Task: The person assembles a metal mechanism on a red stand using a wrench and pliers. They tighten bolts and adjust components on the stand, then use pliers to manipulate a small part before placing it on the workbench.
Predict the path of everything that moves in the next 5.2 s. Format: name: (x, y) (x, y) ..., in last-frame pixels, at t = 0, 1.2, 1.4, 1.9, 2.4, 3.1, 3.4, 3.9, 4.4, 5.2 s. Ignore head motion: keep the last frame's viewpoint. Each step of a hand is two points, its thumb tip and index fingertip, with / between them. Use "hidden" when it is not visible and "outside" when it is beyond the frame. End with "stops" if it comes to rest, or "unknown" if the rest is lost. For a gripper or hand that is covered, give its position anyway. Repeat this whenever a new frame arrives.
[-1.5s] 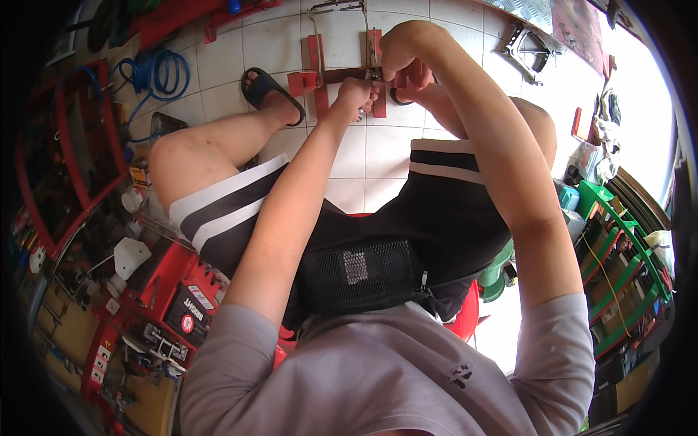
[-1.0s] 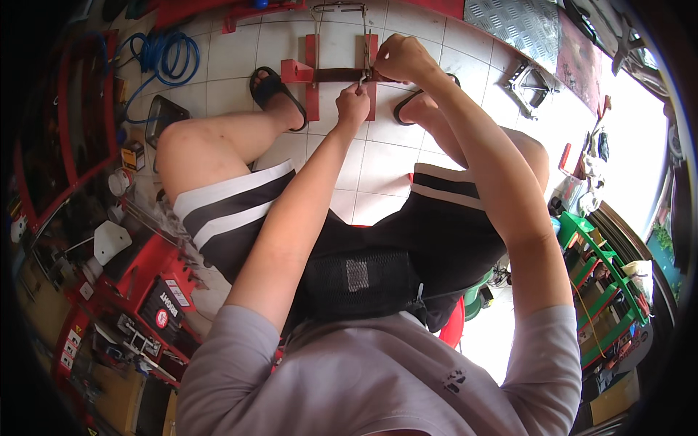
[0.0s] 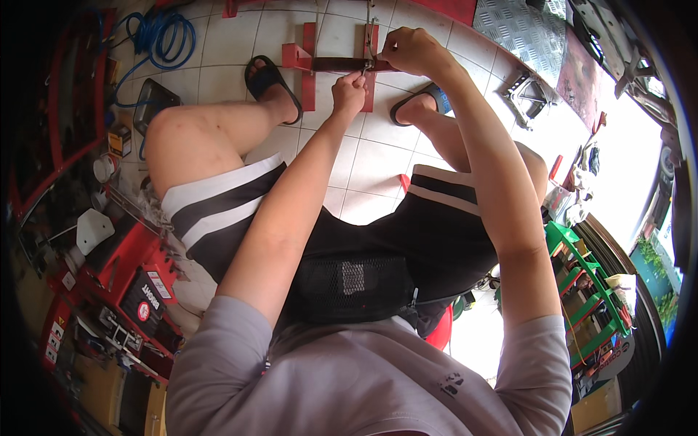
silver ring wrench: (363, 73) (365, 72) (367, 73) (366, 75) (363, 86) (363, 76) (365, 92) (362, 85) (363, 73) (363, 79)
left hand: (364, 77)/(371, 76) (366, 74)/(368, 73) (370, 74)/(371, 72) (375, 71)/(375, 80) (372, 66)/(373, 75) (375, 69)/(376, 77) (378, 66)/(379, 73) (368, 64)/(369, 66) stops
right hand: (383, 56)/(390, 52) (399, 55)/(400, 56) stops

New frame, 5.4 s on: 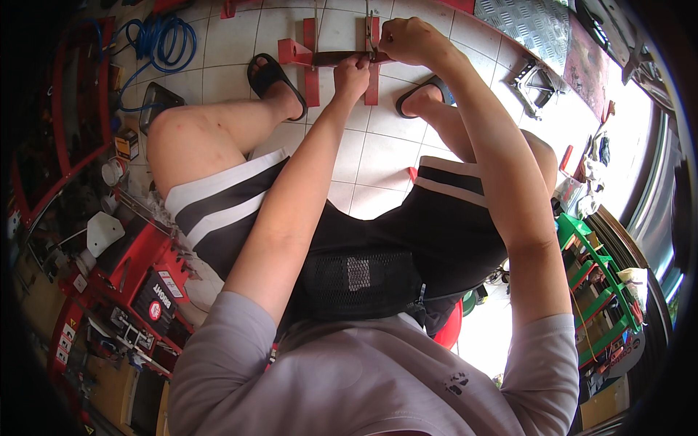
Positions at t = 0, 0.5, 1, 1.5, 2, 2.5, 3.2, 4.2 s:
silver ring wrench: (360, 74) (359, 91) (358, 90) (358, 88) (359, 89) hidden hidden hidden

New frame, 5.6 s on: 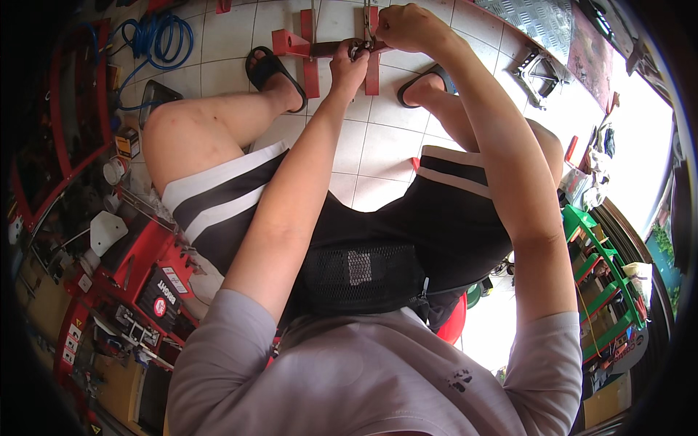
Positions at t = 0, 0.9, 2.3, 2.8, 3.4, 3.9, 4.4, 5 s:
silver ring wrench: (354, 87) (354, 87) (352, 88) (340, 85) (318, 6) outside outside (243, 20)
small steel bolt: (359, 47) (357, 44) (357, 42) (340, 46) outside outside outside outside
left hand: (364, 48)/(361, 45) (365, 42)/(364, 49) (366, 40)/(365, 51) (344, 40)/(345, 50) outside outside outside outside
right hand: (385, 29)/(391, 23) (376, 31)/(382, 30) (378, 31)/(386, 30) (373, 36)/(375, 31) (381, 45)/(372, 41) (386, 42)/(376, 39) (390, 42)/(386, 37) (393, 85)/(395, 91)

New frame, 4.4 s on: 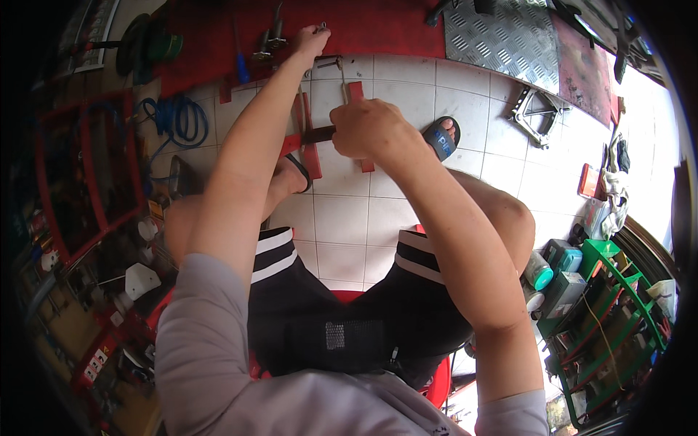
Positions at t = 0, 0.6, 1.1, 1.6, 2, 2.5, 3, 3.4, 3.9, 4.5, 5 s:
silver ring wrench: (313, 52) (221, 145) (251, 121) (281, 100) (304, 86) (337, 142) (352, 131) (354, 131) (355, 133) (356, 152) (359, 144)
left hand: (326, 31)/(324, 32) (214, 78)/(227, 86) (186, 68)/(200, 71) (224, 68)/(231, 61) (304, 87)/(305, 83) (337, 140)/(342, 140) (354, 135)/(357, 133) (356, 134)/(356, 136) (354, 133)/(356, 128) (359, 133)/(360, 132) (358, 134)/(361, 137)
right hand: (348, 142)/(348, 134) (347, 191)/(354, 193) (312, 184)/(294, 165) (333, 201)/(344, 201) (357, 91)/(359, 92) (346, 95)/(356, 95) (338, 103)/(339, 98) (350, 119)/(347, 107) (352, 125)/(347, 114) (347, 125)/(353, 115) (355, 120)/(350, 114)

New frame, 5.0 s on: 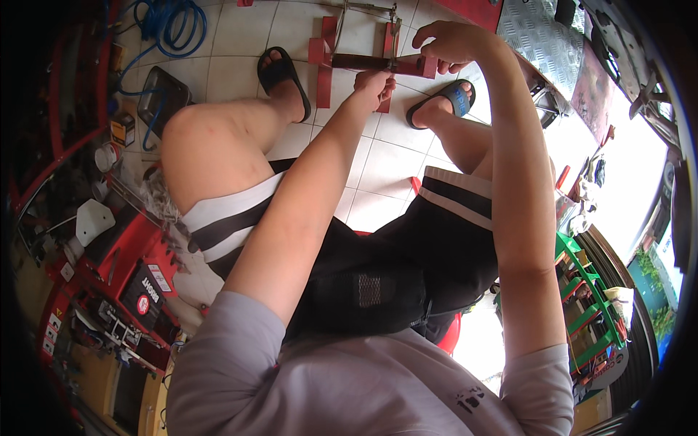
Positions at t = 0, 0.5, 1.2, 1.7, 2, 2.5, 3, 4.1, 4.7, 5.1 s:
silver ring wrench: (387, 82) (387, 77) (376, 36) outside outside outside outside (435, 52) (443, 40) (448, 34)
left hand: (389, 72)/(391, 76) (392, 73)/(396, 73) (379, 46)/(385, 50) outside (359, 30)/(360, 32) (382, 34)/(379, 37) (367, 5)/(363, 4) (403, 41)/(389, 59) (410, 40)/(412, 58) (470, 97)/(455, 84)
right hand: (427, 53)/(414, 47) (435, 54)/(422, 54) (435, 37)/(429, 39) outside outside (482, 10)/(464, 4) (487, 6)/(473, 1) (426, 61)/(427, 70) (411, 71)/(415, 76) (443, 47)/(445, 51)

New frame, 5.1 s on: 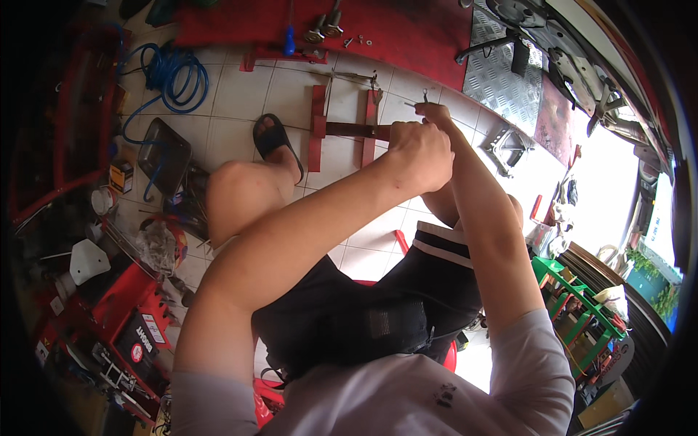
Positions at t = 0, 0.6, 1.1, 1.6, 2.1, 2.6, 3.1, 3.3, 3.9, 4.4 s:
silver ring wrench: (425, 99) (400, 46) (408, 47) (440, 86) (408, 91) (414, 72) (387, 67) (385, 56) (369, 134) (369, 137)
thin steel bolt: (410, 105) (379, 51) (381, 49) (381, 49) (381, 49) hidden hidden hidden hidden hidden
left hand: (445, 160)/(433, 149) (405, 197)/(410, 167) (407, 216)/(413, 185) (412, 217)/(413, 190) (366, 81)/(351, 77) (412, 51)/(414, 60) (383, 32)/(387, 44) (388, 55)/(389, 65) (369, 135)/(368, 137) (372, 137)/(372, 136)
right hand: (422, 112)/(423, 115) (389, 56)/(397, 59) (399, 56)/(405, 60) (451, 96)/(451, 106) (420, 101)/(415, 101) (423, 80)/(414, 75) (412, 63)/(402, 57) (421, 67)/(414, 66) (409, 97)/(403, 97) (405, 124)/(399, 122)

